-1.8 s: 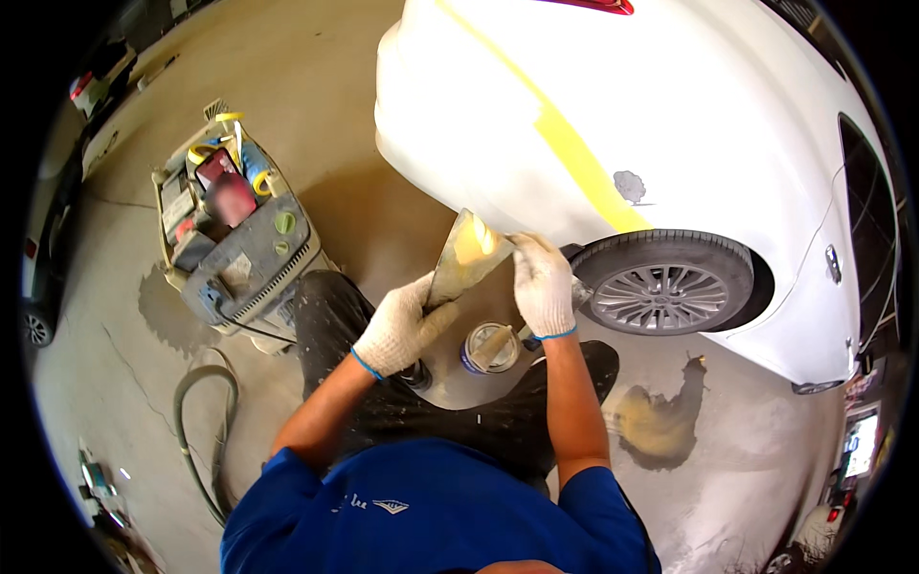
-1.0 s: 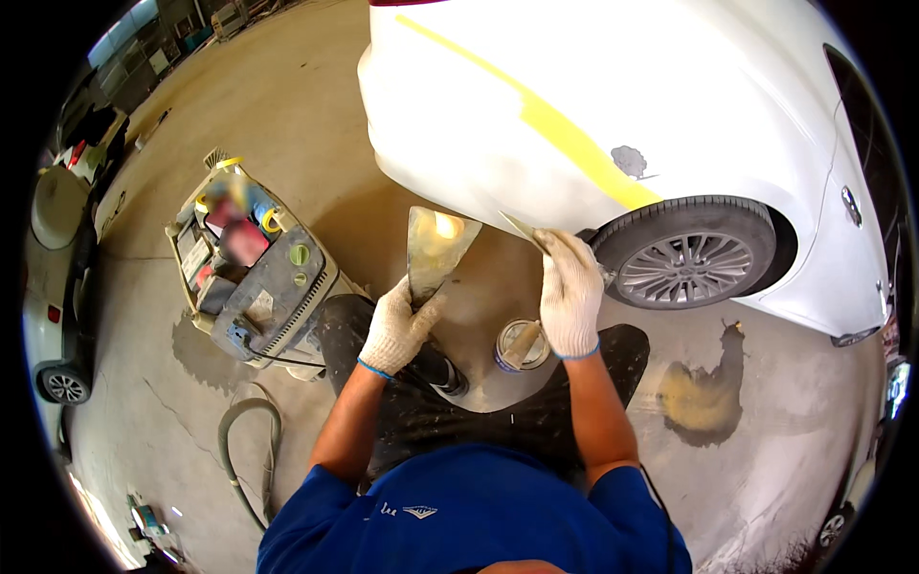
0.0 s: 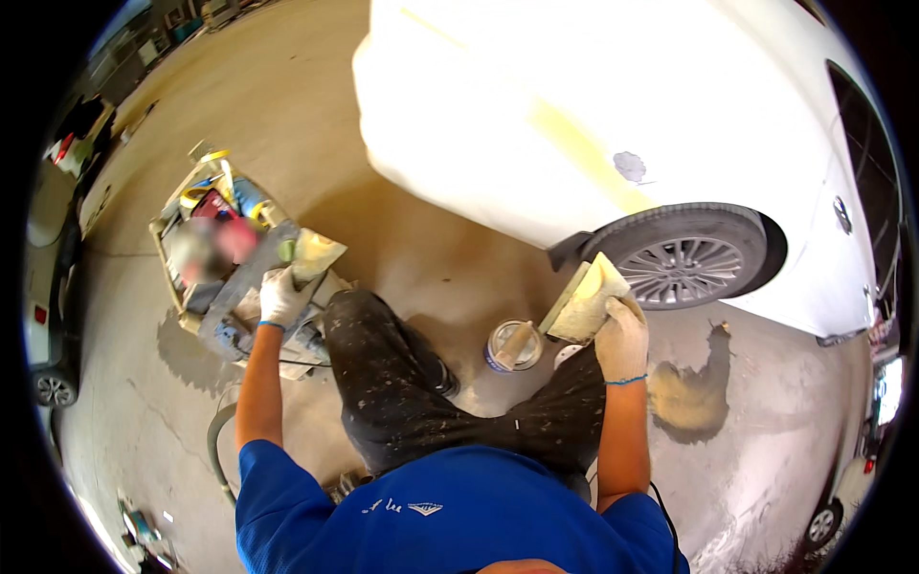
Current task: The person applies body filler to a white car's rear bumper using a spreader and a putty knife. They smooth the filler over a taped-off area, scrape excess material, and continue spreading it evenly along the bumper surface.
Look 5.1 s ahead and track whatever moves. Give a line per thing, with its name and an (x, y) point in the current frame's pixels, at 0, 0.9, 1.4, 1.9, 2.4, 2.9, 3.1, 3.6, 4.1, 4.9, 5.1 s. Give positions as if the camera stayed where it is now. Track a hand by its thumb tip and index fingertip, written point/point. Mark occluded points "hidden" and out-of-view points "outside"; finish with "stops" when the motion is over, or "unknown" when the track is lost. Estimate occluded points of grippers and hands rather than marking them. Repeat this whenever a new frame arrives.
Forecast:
triangular putty knife with handle: (312, 257) (289, 244) (478, 265) (789, 326) (732, 516) (609, 519) (611, 516) (638, 463) (747, 215) hidden hidden
small rectangular filler spreader: (586, 301) (659, 324) (777, 277) (753, 372) (702, 452) (569, 450) (577, 445) (598, 397) (629, 170) (620, 215) (638, 209)
left hand: (316, 280)/(303, 274) (286, 267)/(278, 258) (460, 262)/(474, 254) (785, 357)/(770, 361) (562, 102)/(595, 150) (589, 163)/(591, 169) (563, 167)/(594, 194) (515, 133)/(518, 130) (712, 176)/(701, 176) outside outside
right hand: (610, 303)/(603, 284) (678, 329)/(678, 308) (797, 261)/(796, 268) (764, 397)/(744, 361) (702, 478)/(704, 465) (570, 469)/(576, 459) (573, 464)/(578, 456) (589, 421)/(593, 412) (631, 185)/(633, 175) (615, 212)/(612, 215) (635, 200)/(634, 216)

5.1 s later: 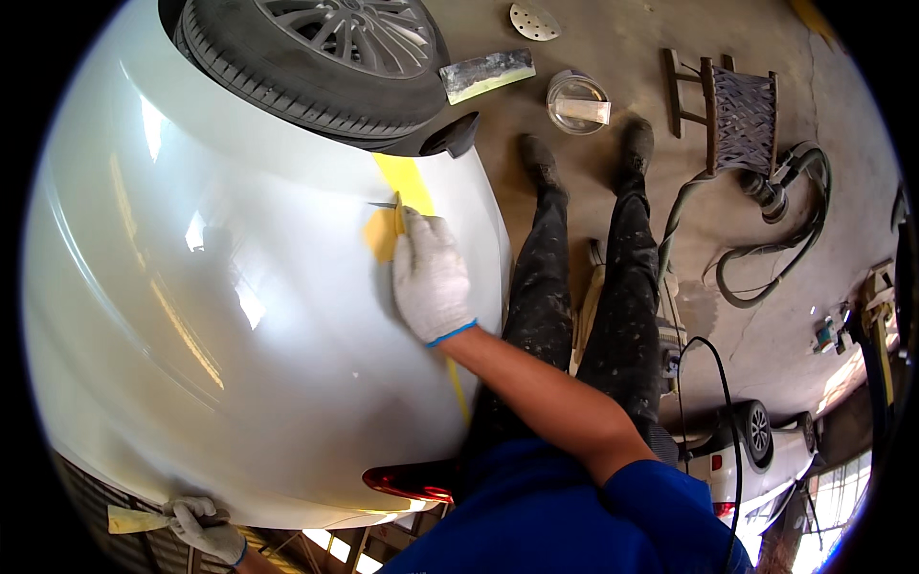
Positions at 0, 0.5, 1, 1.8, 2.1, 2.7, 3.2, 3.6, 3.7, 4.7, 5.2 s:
triangular putty knife with handle: (138, 519) (144, 524) (140, 521) (133, 495) (387, 383) (317, 348) (262, 380) (265, 385) (266, 388) (295, 349) (278, 361)
small rectangular filler spreader: (401, 220) (420, 241) (423, 259) (422, 286) (459, 355) (386, 373) (419, 223) (450, 245) (435, 247) (417, 241) (464, 249)
left hand: (178, 500)/(192, 515) (178, 501)/(194, 513) (175, 497)/(191, 512) (177, 478)/(191, 492) (406, 430)/(396, 405) (354, 398)/(351, 392) (312, 409)/(314, 415) (314, 414)/(319, 419) (312, 416)/(319, 422) (325, 399)/(325, 396) (320, 401)/(327, 413)
right hand: (403, 240)/(408, 209) (431, 258)/(431, 242) (431, 278)/(434, 258) (443, 306)/(441, 278) (514, 368)/(472, 343) (455, 375)/(409, 363) (425, 232)/(426, 214) (463, 237)/(459, 225) (451, 240)/(449, 229) (419, 254)/(424, 234) (458, 253)/(460, 235)

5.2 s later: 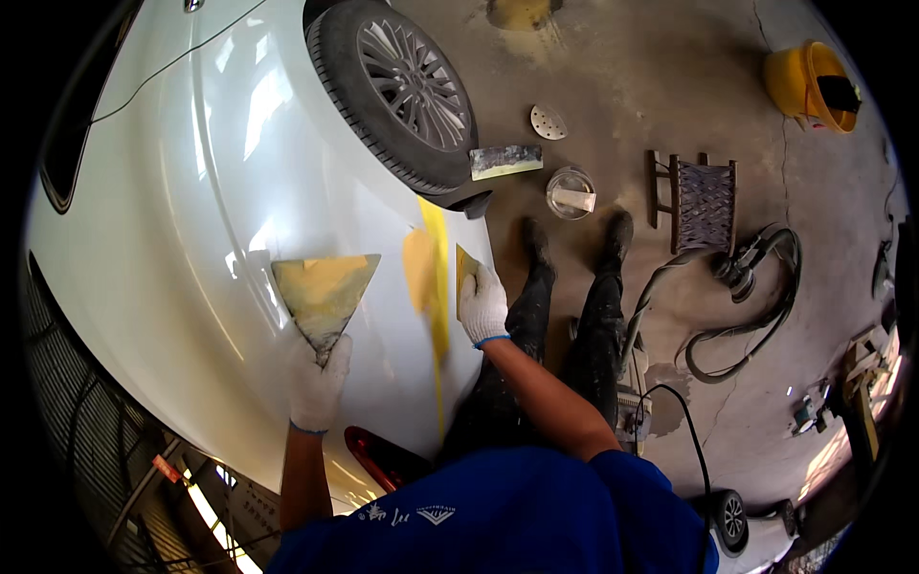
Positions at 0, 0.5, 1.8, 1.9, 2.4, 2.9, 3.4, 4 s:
triangular putty knife with handle: (324, 298) (319, 304) (475, 284) (490, 279) (690, 197) (693, 174) (629, 138) (627, 126)
small rectangular filler spreader: (467, 278) (409, 270) (533, 284) (570, 278) (662, 335) (664, 239) (607, 189) (625, 144)
left hand: (345, 336)/(343, 352) (341, 337)/(338, 357) (476, 339)/(466, 316) (485, 334)/(477, 315) (673, 261)/(668, 258) (510, 272)/(501, 268) (509, 241)/(506, 240) (488, 170)/(482, 177)
right hand: (462, 279)/(465, 269) (409, 295)/(414, 277) (573, 311)/(552, 275) (601, 298)/(583, 269) (673, 327)/(656, 307) (673, 235)/(666, 227) (617, 191)/(612, 187) (629, 163)/(628, 145)

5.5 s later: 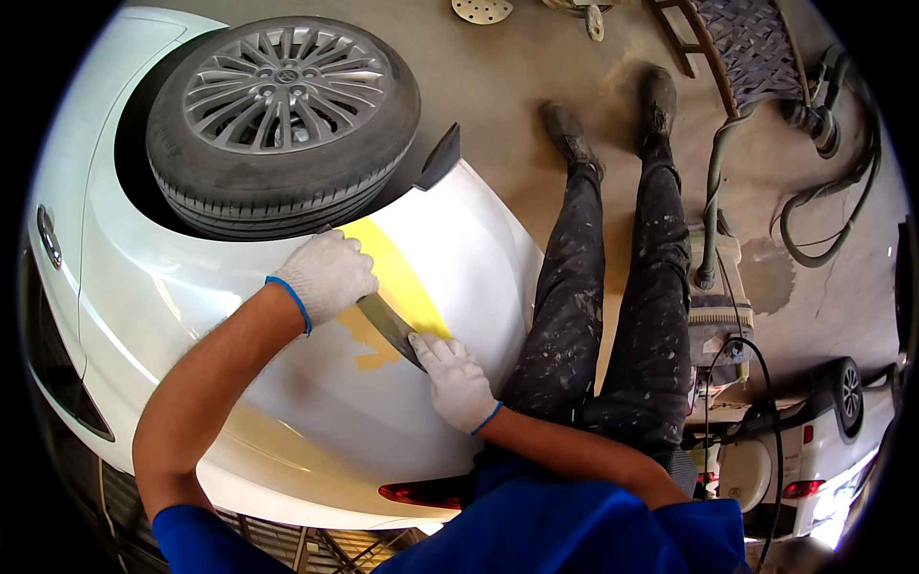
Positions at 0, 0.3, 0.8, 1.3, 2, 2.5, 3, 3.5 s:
long metal spreader blade: (385, 321) (382, 316) (319, 365) (380, 303) (298, 352) (376, 292) (359, 294) (284, 343)
left hand: (353, 286)/(351, 290) (358, 288)/(363, 291) (296, 337)/(301, 338) (362, 283)/(362, 286) (288, 319)/(287, 325) (362, 273)/(358, 274) (349, 278)/(349, 282) (273, 315)/(267, 321)
right hand: (438, 373)/(419, 335) (436, 379)/(421, 339) (397, 429)/(370, 382) (435, 386)/(417, 339) (377, 431)/(349, 379) (436, 376)/(409, 321) (416, 382)/(393, 326) (366, 415)/(330, 362)

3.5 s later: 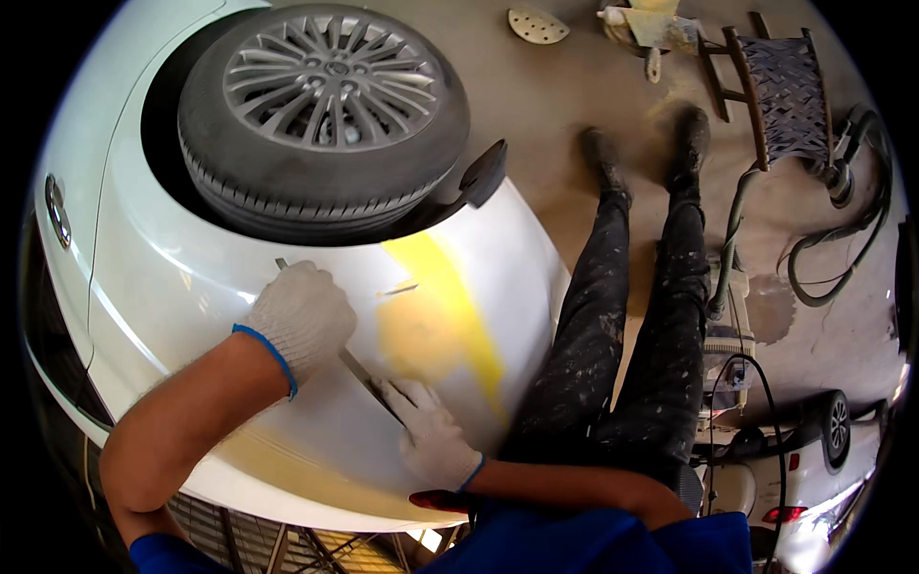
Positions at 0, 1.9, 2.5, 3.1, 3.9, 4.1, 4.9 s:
long metal spreader blade: (349, 360) (445, 325) (397, 332) (439, 317) (383, 355) (370, 360) (457, 313)
left hand: (325, 326)/(316, 330) (425, 298)/(420, 298) (393, 295)/(389, 299) (422, 293)/(419, 293) (373, 321)/(366, 323) (361, 320)/(353, 322) (431, 282)/(427, 283)
right hand: (410, 427)/(380, 374) (476, 396)/(462, 346) (413, 415)/(415, 352) (474, 389)/(461, 338) (413, 438)/(405, 373) (426, 434)/(402, 379) (490, 378)/(471, 334)

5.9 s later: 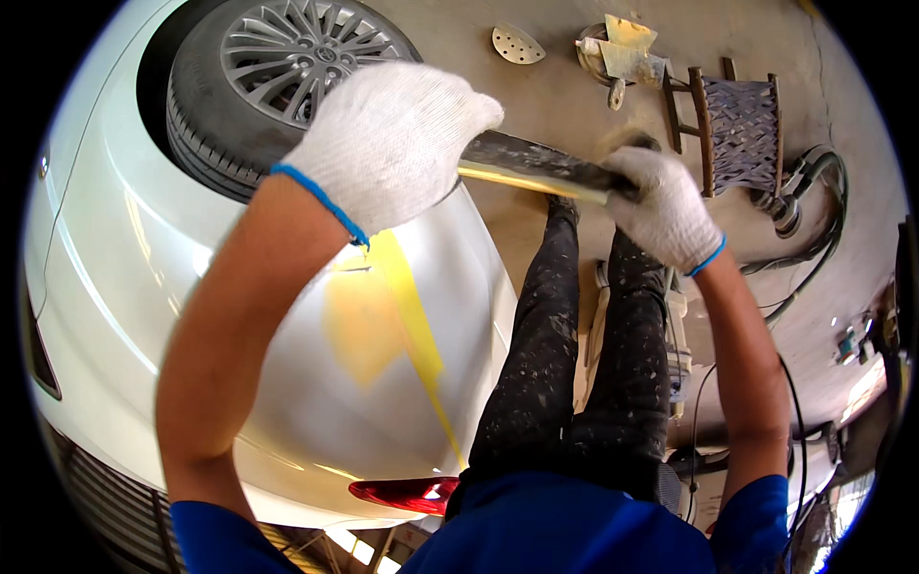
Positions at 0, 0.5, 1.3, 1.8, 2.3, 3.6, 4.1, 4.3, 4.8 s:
long metal spreader blade: (528, 164) (592, 293) (559, 86) (537, 91) (506, 184) (612, 356) (612, 347) (615, 340) (595, 339)
wooden folding stool with woven seat: (732, 131) (732, 131) (742, 115) (695, 176) (665, 177) hidden (643, 232) stops
left hand: (440, 134)/(459, 129) (546, 309)/(543, 307) (567, 142)/(568, 137) (542, 142)/(537, 129) (538, 229)/(529, 226) (621, 361)/(605, 370) (616, 357)/(608, 351) (626, 343)/(611, 346) (599, 348)/(593, 336)
right hand: (612, 196)/(603, 174) (652, 253)/(644, 253) (758, 120)/(765, 130) (706, 97)/(715, 101) (675, 60)/(678, 54) (655, 39)/(659, 19) (666, 54)/(667, 60) (671, 53)/(667, 58) (674, 30)/(665, 26)

